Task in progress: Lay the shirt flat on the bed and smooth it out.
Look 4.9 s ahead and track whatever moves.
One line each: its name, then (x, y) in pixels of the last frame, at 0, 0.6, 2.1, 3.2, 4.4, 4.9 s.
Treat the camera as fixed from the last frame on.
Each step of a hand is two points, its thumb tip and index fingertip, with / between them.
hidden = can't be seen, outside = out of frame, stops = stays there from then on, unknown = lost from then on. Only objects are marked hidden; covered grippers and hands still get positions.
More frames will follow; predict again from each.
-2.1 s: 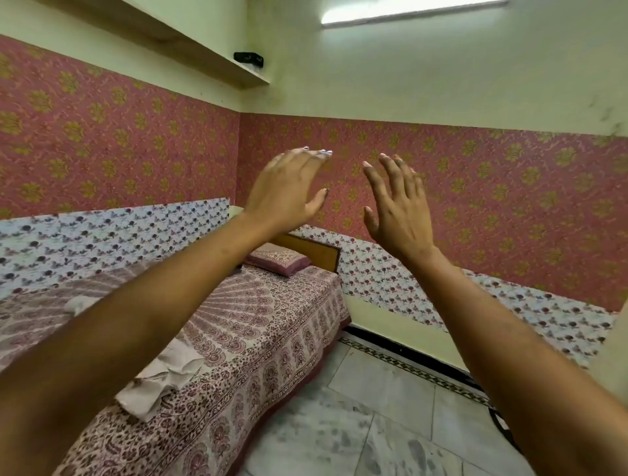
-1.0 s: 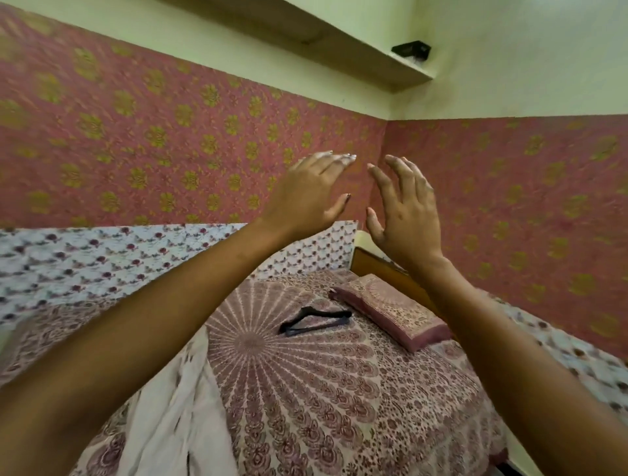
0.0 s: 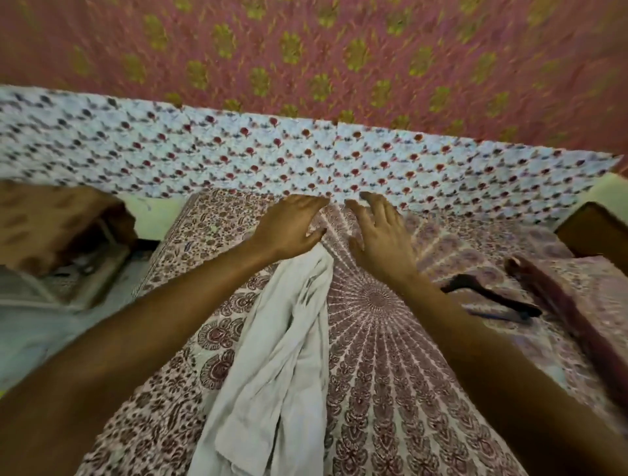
off-white button-up shirt: (277, 363) (291, 340) (291, 302) (308, 305) (590, 293) outside
left hand: (327, 222)/(329, 191) (317, 259)/(313, 251) (302, 207)/(301, 205) (326, 101)/(346, 56) (502, 6)/(426, 53) outside/(568, 12)
right hand: (351, 236)/(352, 198) (335, 272)/(336, 257) (338, 229)/(339, 221) (377, 137)/(368, 124) outside outside

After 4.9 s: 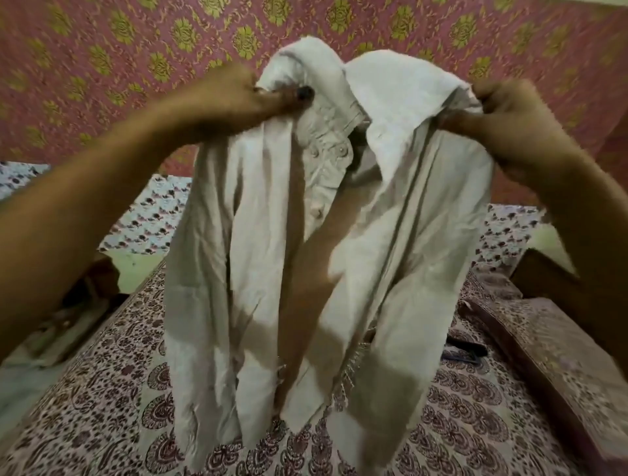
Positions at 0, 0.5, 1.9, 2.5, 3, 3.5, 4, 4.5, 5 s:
off-white button-up shirt: (319, 255) (316, 291) (304, 400) (301, 405) (302, 402) (303, 401) (304, 404) (305, 409) (304, 417)
left hand: (312, 90)/(283, 121) (305, 188)/(295, 201) (251, 406)/(251, 400) outside outside outside/(240, 456) (201, 475)/(212, 464) (223, 469)/(226, 467) (237, 472)/(208, 462)
right hand: (434, 119)/(434, 121) (371, 198)/(376, 202) (361, 464)/(383, 474) outside outside outside outside outside outside

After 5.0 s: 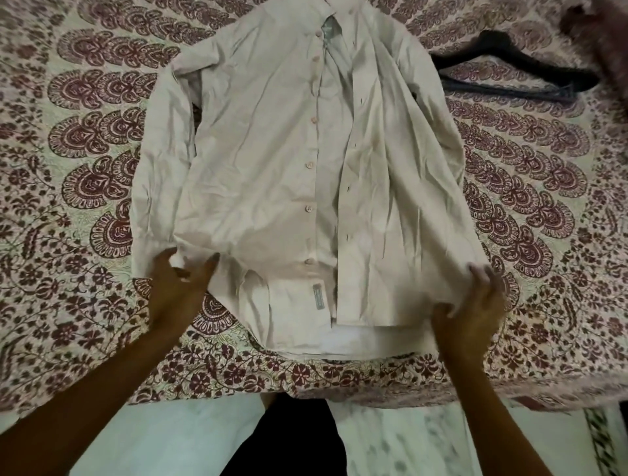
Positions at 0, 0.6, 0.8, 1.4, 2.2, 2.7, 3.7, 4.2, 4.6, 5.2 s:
off-white button-up shirt: (316, 182) (313, 181) (314, 183) (315, 182) (313, 187) (324, 188) (331, 189) (320, 192) (325, 183) (321, 180)
left hand: (221, 255)/(180, 244) (178, 354)/(195, 343) (185, 370)/(189, 353) (318, 317)/(314, 312) (317, 317)/(322, 298) (330, 314)/(337, 291) (353, 328)/(335, 306) (348, 333)/(333, 316) (329, 210)/(334, 207) (326, 156)/(324, 155)
right hand: (455, 294)/(474, 266) (325, 335)/(333, 346) (321, 330)/(326, 340) (359, 312)/(356, 309) (462, 316)/(477, 298) (510, 296)/(511, 279) (436, 276)/(444, 259) (478, 298)/(485, 296) (379, 221)/(375, 211) (332, 196)/(330, 194)

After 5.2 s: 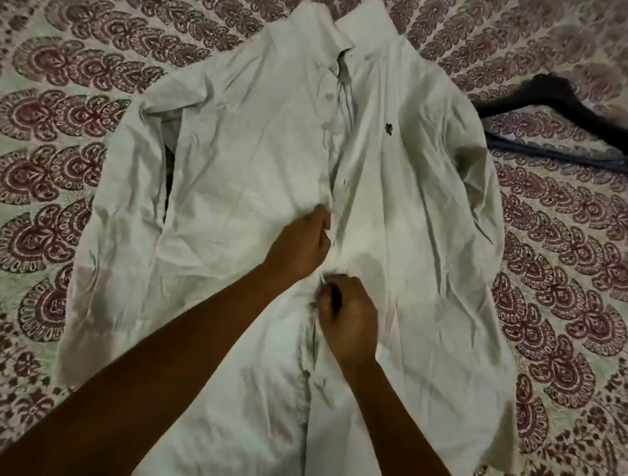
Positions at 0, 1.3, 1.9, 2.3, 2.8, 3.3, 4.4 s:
off-white button-up shirt: (314, 260) (327, 193) (326, 197) (326, 199) (326, 202) (327, 193) (323, 204)
left hand: (324, 230)/(322, 226) (325, 53)/(337, 39) unknown
right hand: (325, 285)/(324, 279) (367, 35)/(360, 36) unknown

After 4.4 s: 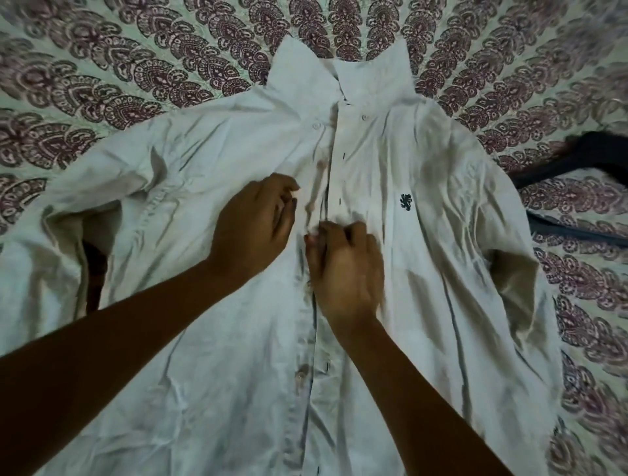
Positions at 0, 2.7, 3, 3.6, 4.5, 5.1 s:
off-white button-up shirt: (309, 329) (302, 335) (301, 353) (295, 368) (281, 433) (290, 415)
left hand: (291, 200)/(293, 188) (160, 236)/(82, 222) (329, 362)/(312, 315) (324, 421)/(308, 388) outside outside
right hand: (317, 231)/(325, 230) (324, 257)/(355, 221) (330, 262)/(337, 243) (329, 352)/(322, 333) outside outside

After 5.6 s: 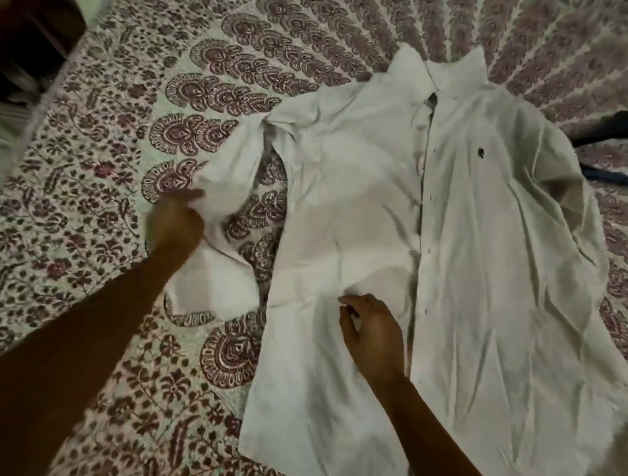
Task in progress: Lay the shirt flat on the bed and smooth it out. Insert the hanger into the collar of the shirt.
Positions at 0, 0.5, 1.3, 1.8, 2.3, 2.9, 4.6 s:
off-white button-up shirt: (412, 270) (421, 260) (405, 250) (420, 247) (414, 242) (416, 224) (416, 224)
black clothes hanger: (606, 147) (606, 147) (606, 147) (606, 147) (606, 147) (615, 158) (462, 116)
left hand: (181, 210)/(194, 188) (214, 145)/(219, 127) (431, 211)/(409, 197) (509, 264)/(483, 226) (517, 253)/(487, 223) (517, 256)/(502, 180) (388, 80)/(400, 83)
right hand: (344, 310)/(340, 300) (325, 238)/(322, 235) (492, 221)/(499, 207) outside outside (621, 182)/(612, 173) (559, 142)/(556, 160)

